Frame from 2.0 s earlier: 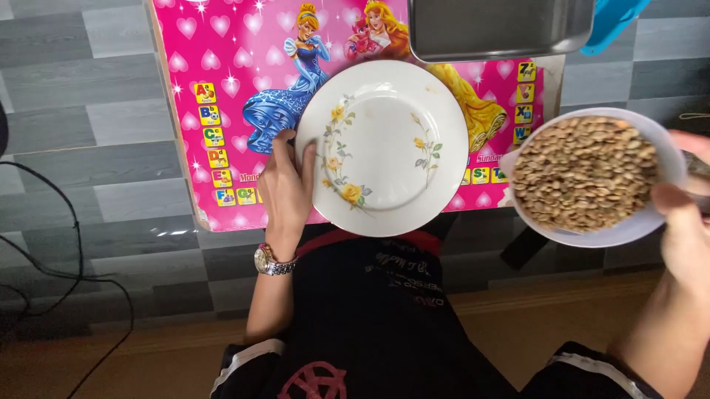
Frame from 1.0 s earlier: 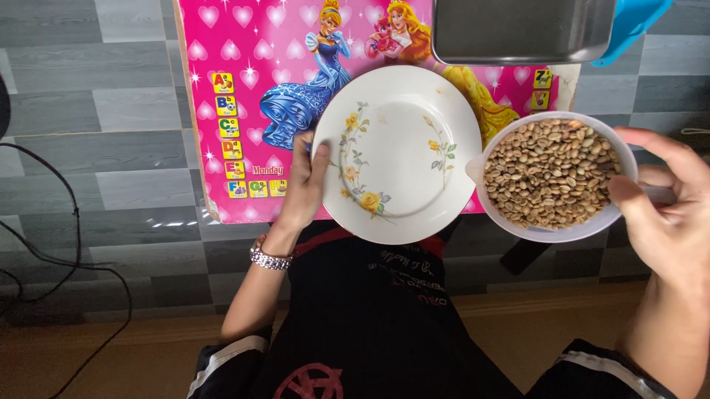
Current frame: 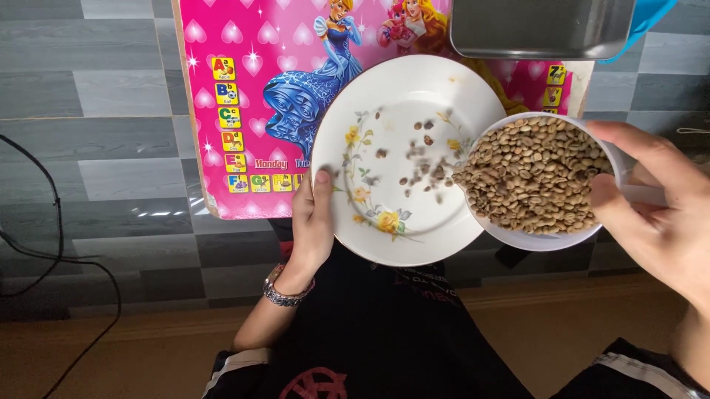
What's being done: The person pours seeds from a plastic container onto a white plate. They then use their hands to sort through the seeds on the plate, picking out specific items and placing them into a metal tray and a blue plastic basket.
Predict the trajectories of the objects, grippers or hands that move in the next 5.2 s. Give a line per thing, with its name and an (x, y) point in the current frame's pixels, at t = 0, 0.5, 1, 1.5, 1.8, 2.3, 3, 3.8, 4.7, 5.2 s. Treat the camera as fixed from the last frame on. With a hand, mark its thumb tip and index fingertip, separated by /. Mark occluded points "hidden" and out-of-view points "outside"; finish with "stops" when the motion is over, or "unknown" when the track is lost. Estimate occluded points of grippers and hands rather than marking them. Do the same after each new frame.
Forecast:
clear plastic pitcher of seeds: (549, 180) (557, 176) (560, 175) (561, 177) (561, 176) (564, 176) (567, 177) (563, 176) (553, 169) (557, 167)
right hand: (602, 185)/(598, 127) (594, 180)/(594, 126) (591, 180)/(583, 123) (597, 177)/(585, 128) (599, 174)/(586, 125) (597, 174)/(585, 126) (596, 181)/(588, 128) (588, 182)/(579, 128) (569, 170)/(555, 119) (566, 171)/(560, 116)

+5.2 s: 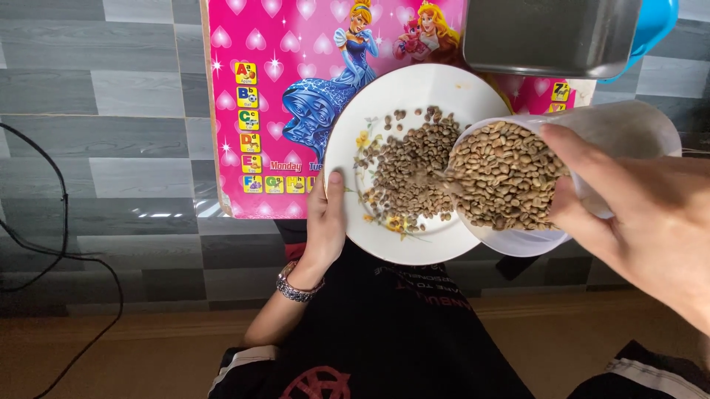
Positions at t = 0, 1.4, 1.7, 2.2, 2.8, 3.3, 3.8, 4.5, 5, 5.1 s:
white floral plate: (419, 164) (414, 158) (415, 159) (416, 159) (416, 158) (417, 159) (418, 159) (405, 155) (388, 147) (385, 146)
clear plastic pitcher of seeds: (560, 173) (591, 194) (571, 172) (565, 161) (571, 163) (574, 162) (568, 179) (625, 179) (698, 135) (702, 131)
left hand: (337, 178)/(350, 165) (329, 173)/(342, 161) (332, 173)/(345, 159) (333, 175)/(346, 160) (333, 174)/(345, 158) (333, 175)/(347, 160) (330, 174)/(344, 161) (318, 171)/(331, 158) (309, 169)/(319, 156) (307, 170)/(315, 155)
right hand: (569, 177)/(564, 124) (663, 193)/(675, 129) (587, 188)/(602, 126) (571, 165)/(568, 119) (570, 168)/(559, 125) (585, 160)/(572, 117) (630, 180)/(634, 120) outside outside outside

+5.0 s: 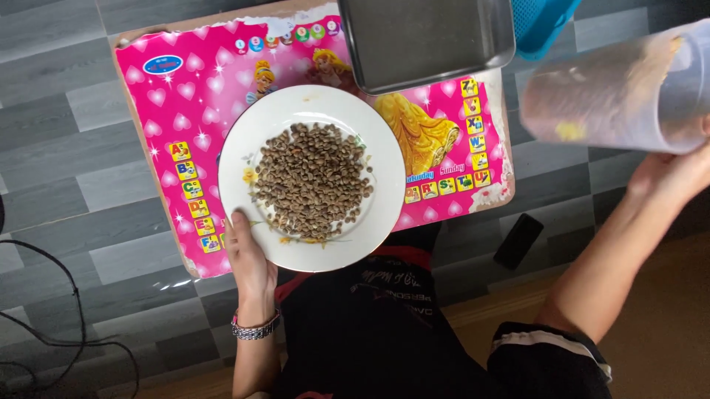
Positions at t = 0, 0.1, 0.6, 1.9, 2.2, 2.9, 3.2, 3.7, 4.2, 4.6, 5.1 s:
white floral plate: (312, 177) (310, 177) (315, 184) (309, 168) (309, 163) (283, 157) stops
clear plastic pitcher of seeds: (627, 91) (629, 85) (549, 127) (530, 111) stops
left hand: (236, 215)/(250, 199) (235, 216)/(247, 199) (241, 219)/(253, 202) (250, 195)/(254, 202) (257, 194)/(245, 210) (291, 124)/(288, 113) (292, 127)/(288, 120) (290, 123)/(291, 126) (292, 128)/(287, 122) (288, 122)/(286, 114) (289, 122)/(283, 116)
right hand: outside (696, 120)/(708, 93) (575, 147)/(584, 135) (394, 161)/(397, 157) (392, 161)/(398, 156) (311, 122)/(304, 115) (303, 122)/(299, 118) (357, 84)/(355, 83) (326, 126)/(321, 124) (324, 122)/(319, 120) (327, 122)/(323, 118)

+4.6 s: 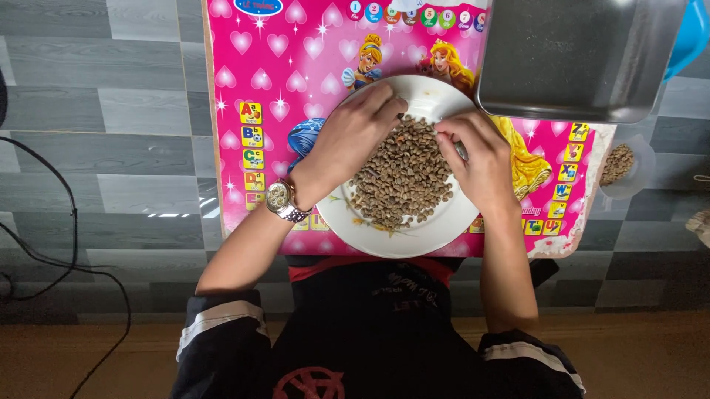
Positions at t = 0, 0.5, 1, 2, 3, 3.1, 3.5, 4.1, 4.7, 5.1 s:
blue plastic basket: (688, 35) (688, 35) (688, 35) (651, 34) outside outside outside (257, 16) stops
left hand: (397, 117)/(399, 109) (398, 118)/(395, 110) (401, 115)/(401, 110) (381, 124)/(385, 112) (354, 144)/(353, 136) (351, 148)/(349, 139) (344, 151)/(344, 137) (354, 146)/(358, 140) (378, 131)/(380, 122) (387, 129)/(391, 117)
right hand: (440, 130)/(436, 127) (441, 130)/(439, 126) (443, 135)/(434, 128) (623, 110)/(629, 111) outside outside outside (430, 101)/(429, 86) (419, 132)/(410, 126) (437, 132)/(438, 123)

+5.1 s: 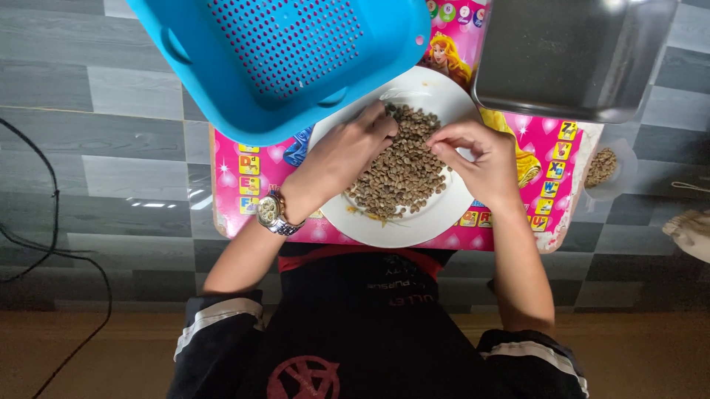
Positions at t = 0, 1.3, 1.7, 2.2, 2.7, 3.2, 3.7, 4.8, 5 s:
left hand: (388, 140)/(392, 129) (403, 135)/(405, 134) (407, 133)/(402, 131) (400, 127)/(404, 108) (321, 131)/(307, 103) (328, 109)/(317, 82) stops
right hand: (435, 145)/(436, 136) (422, 136)/(421, 127) (412, 130)/(411, 132) (492, 90)/(493, 86) (524, 51)/(527, 48) (496, 104)/(504, 101) (435, 105)/(430, 94) (516, 28)/(520, 23) (480, 65)/(482, 65)

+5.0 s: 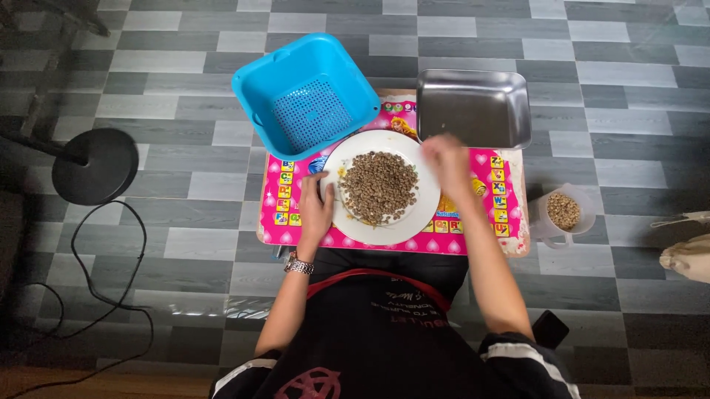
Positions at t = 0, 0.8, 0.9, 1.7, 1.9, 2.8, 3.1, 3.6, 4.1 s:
left hand: (331, 186)/(328, 174) (384, 182)/(384, 176) (382, 183)/(383, 176) (383, 181)/(380, 177) (380, 179)/(378, 181) (375, 168)/(377, 166) (395, 171)/(396, 168) (369, 169)/(369, 163) (374, 143)/(376, 137)
right hand: (422, 152)/(422, 151) (400, 170)/(400, 165) (404, 165)/(407, 159) (399, 173)/(395, 167) (392, 183)/(387, 178) (405, 163)/(403, 157) (405, 162)/(394, 161) (446, 111)/(442, 119) (437, 142)/(433, 143)

